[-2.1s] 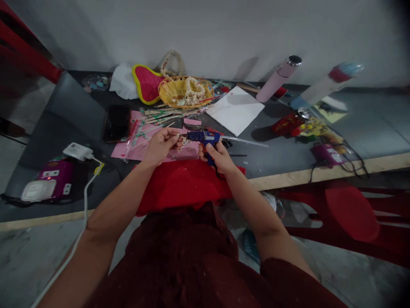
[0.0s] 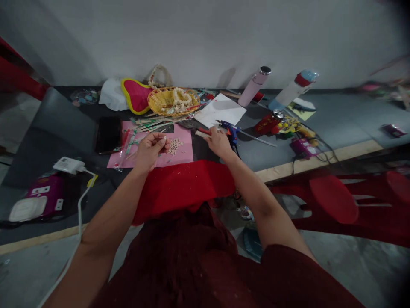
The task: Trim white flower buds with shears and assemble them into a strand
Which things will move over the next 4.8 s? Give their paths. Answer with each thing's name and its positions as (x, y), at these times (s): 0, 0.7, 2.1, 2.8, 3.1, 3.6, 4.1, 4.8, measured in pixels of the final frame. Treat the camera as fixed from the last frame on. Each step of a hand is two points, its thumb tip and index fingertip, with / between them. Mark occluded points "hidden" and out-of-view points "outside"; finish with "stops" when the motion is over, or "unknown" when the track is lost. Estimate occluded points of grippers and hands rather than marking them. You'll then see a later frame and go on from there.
small white flower bud strand: (165, 139) (167, 140) (173, 140) stops
left hand: (167, 139)/(165, 137) (169, 140)/(167, 138) (174, 144)/(172, 141) stops
right hand: (206, 137)/(208, 132) (189, 150)/(186, 150) (175, 140)/(174, 144) (176, 141)/(174, 144) (176, 141)/(174, 144) (176, 141)/(175, 145) (176, 141)/(174, 146) (233, 133)/(238, 132)

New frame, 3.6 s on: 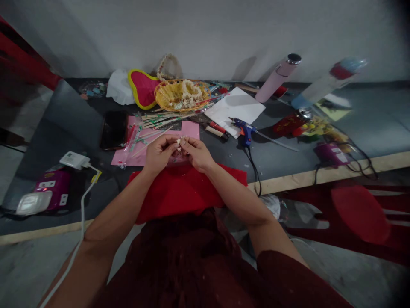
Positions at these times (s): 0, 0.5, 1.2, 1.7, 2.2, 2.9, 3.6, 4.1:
blue hot glue gun: (244, 127) (244, 127) (246, 128) (255, 117) (213, 132) (205, 139) stops
right hand: (182, 141)/(180, 145) (181, 141)/(180, 146) (247, 133)/(253, 131) (257, 126)/(256, 131) (212, 143)/(210, 138) (207, 148)/(202, 146) stops

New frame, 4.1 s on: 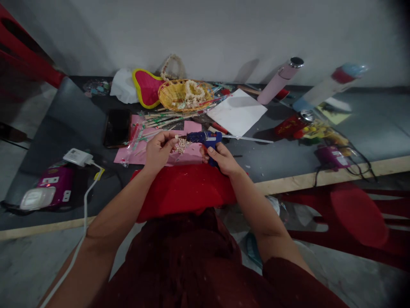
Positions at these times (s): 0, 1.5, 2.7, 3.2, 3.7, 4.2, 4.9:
blue hot glue gun: (209, 139) (237, 119) (244, 123) stops
right hand: (210, 149)/(206, 147) (231, 127)/(230, 125) (195, 147)/(192, 146) (186, 140)/(186, 141) stops

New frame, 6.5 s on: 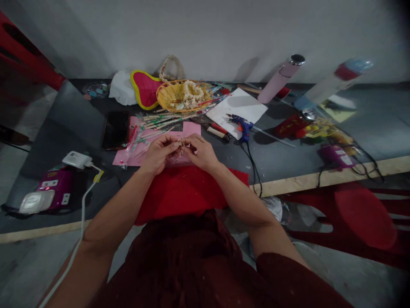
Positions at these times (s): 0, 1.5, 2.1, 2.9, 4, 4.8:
blue hot glue gun: (243, 124) (242, 123) (242, 114) (203, 137) (202, 138) (208, 134)
small white flower bud strand: (181, 144) (173, 139) stops
left hand: (180, 144)/(177, 142) (174, 141)/(173, 136) stops
right hand: (184, 148)/(180, 144) (242, 130)/(247, 134) (235, 127)/(237, 123) (204, 148)/(200, 143) (203, 149)/(201, 145) (207, 144)/(203, 141)

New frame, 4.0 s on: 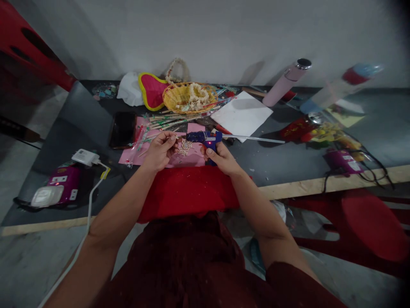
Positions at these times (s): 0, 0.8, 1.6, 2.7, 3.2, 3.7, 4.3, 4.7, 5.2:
blue hot glue gun: (208, 139) (214, 135) (237, 121) (245, 124) stops
small white flower bud strand: (177, 136) (178, 137) (177, 137) (185, 142) stops
left hand: (177, 137)/(175, 137) (179, 138)/(176, 137) (177, 136)/(174, 136) (186, 143)/(184, 143) (187, 143)/(183, 143) (186, 144)/(183, 144) (186, 144)/(183, 144) (186, 144)/(183, 145) (186, 144)/(182, 141)
right hand: (208, 150)/(205, 146) (212, 145)/(208, 142) (237, 127)/(240, 125) (190, 144)/(189, 145) (191, 145)/(189, 144) (190, 146)/(189, 147) (190, 146)/(189, 147) (189, 147)/(189, 147) (191, 145)/(191, 141)

